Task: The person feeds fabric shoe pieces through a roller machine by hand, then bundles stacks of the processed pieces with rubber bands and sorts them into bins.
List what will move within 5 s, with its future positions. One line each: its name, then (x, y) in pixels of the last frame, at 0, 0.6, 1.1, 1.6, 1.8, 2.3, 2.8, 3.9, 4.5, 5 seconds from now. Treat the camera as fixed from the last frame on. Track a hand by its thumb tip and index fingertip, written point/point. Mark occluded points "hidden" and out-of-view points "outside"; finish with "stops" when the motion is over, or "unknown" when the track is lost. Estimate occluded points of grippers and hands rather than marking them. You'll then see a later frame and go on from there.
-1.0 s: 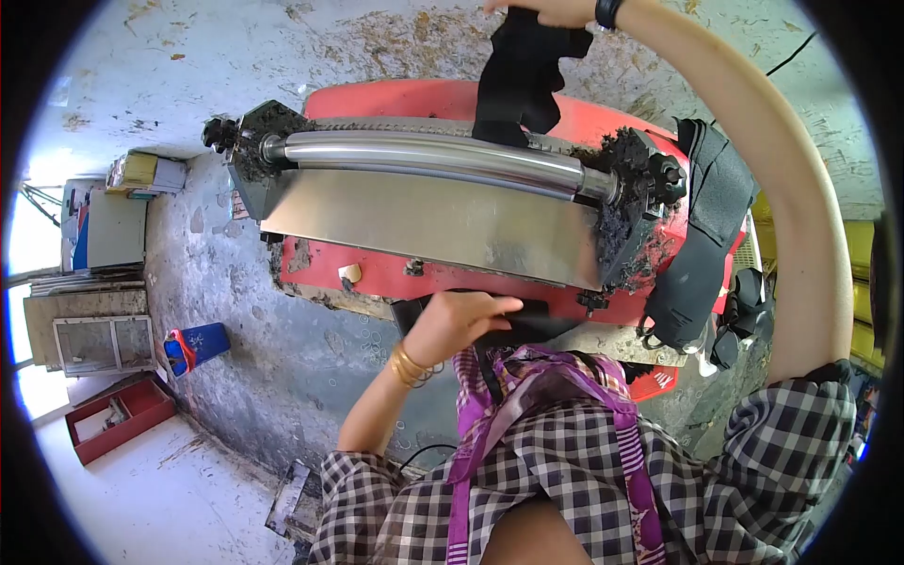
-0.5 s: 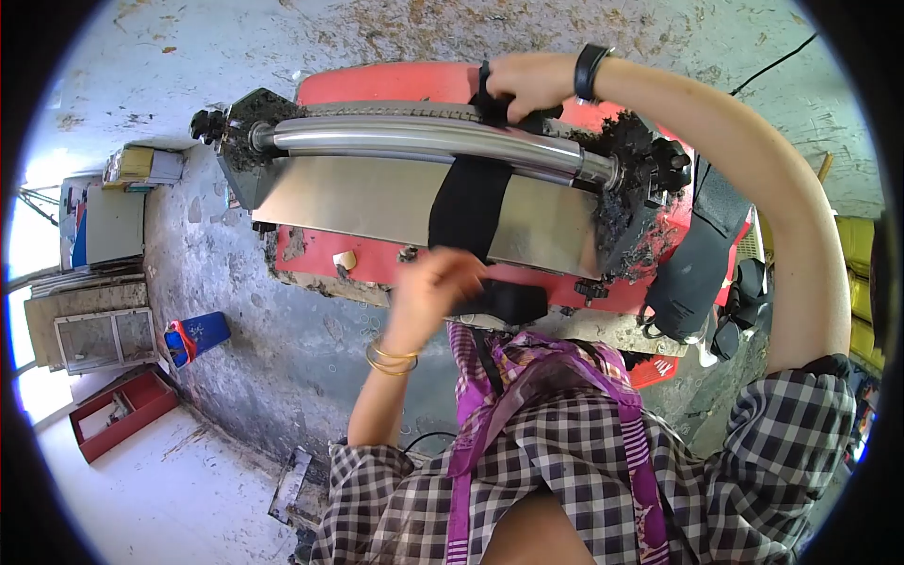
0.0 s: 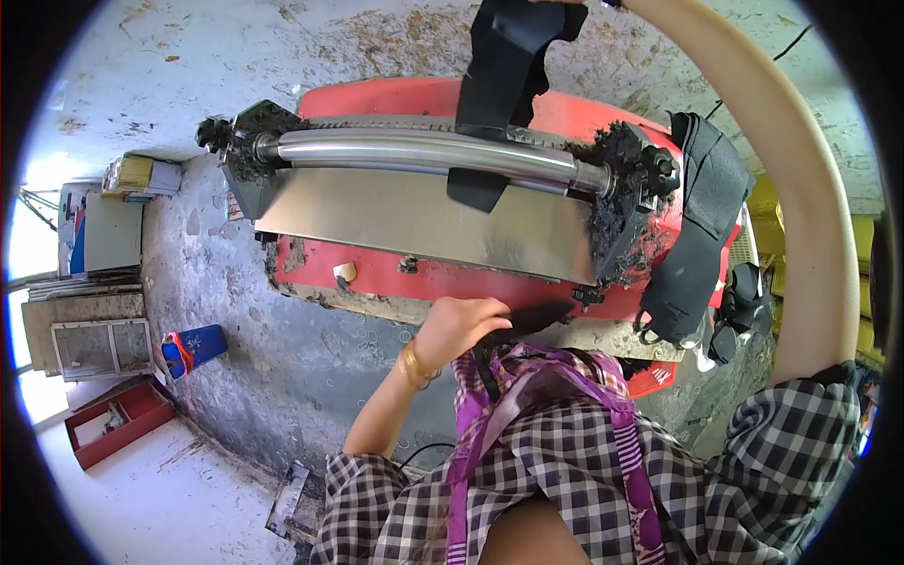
bunch of black fabric shoe pieces: (508, 64) (507, 94) (599, 132) (709, 201) (749, 237) hidden hidden hidden hidden hidden
black fabric shoe piece: (525, 318) (475, 234) hidden hidden hidden hidden hidden hidden hidden hidden
stack of dark grey fabric shoe pieces: (699, 226) (699, 226) (699, 226) (699, 226) (699, 226) (699, 226) (699, 226) (708, 236) (709, 231) (699, 297)
white rubber band: hidden hidden hidden hidden (592, 358) (700, 303) (724, 305) (709, 285) (706, 331) (712, 312)
left hand: (504, 327)/(496, 313) (402, 281)/(398, 271) unknown
right hand: outside (516, 74)/(521, 56) unknown

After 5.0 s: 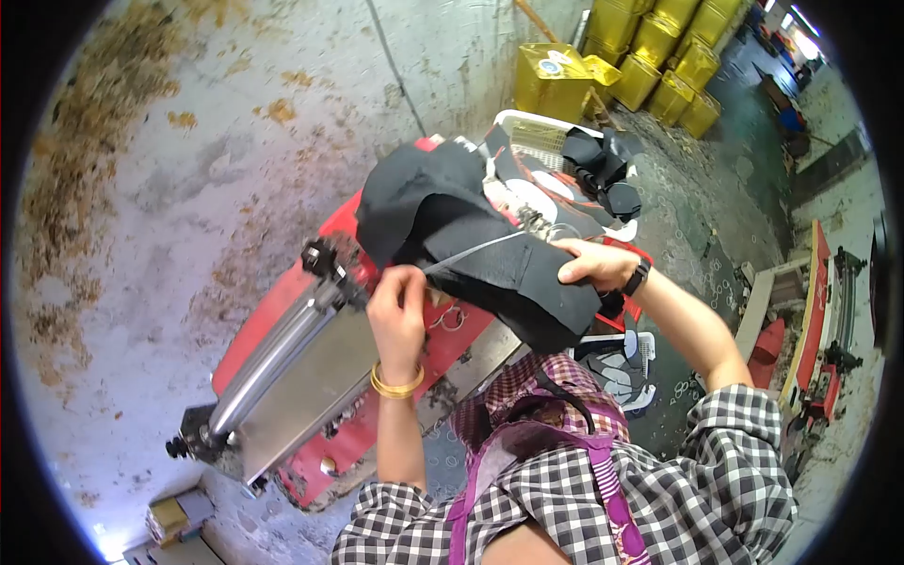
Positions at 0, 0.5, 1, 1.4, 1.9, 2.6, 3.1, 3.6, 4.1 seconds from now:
stack of dark grey fabric shoe pieces: (473, 247) (564, 183) (558, 178) stops
white rubber band: (473, 250) (592, 204) (553, 168) stops
banded bundle of black fabric shoe pieces: (605, 291) (605, 291) (605, 291) (600, 291) (618, 286) (651, 288) (623, 276) (594, 349) (597, 359)
left hand: (409, 283)/(411, 289) (512, 182)/(528, 180) (524, 158)/(508, 163) (541, 174)/(532, 166) (564, 175)/(554, 167) (669, 261)/(651, 259) (603, 230)/(605, 228) (602, 348)/(595, 314) (606, 371)/(619, 355)
right hand: (559, 279)/(526, 259) (661, 218)/(626, 188) (644, 219)/(638, 216) (602, 298)/(605, 295) (627, 290)/(628, 297) (690, 285)/(698, 263) (666, 287)/(658, 272) (639, 353)/(608, 337) (613, 380)/(614, 348)

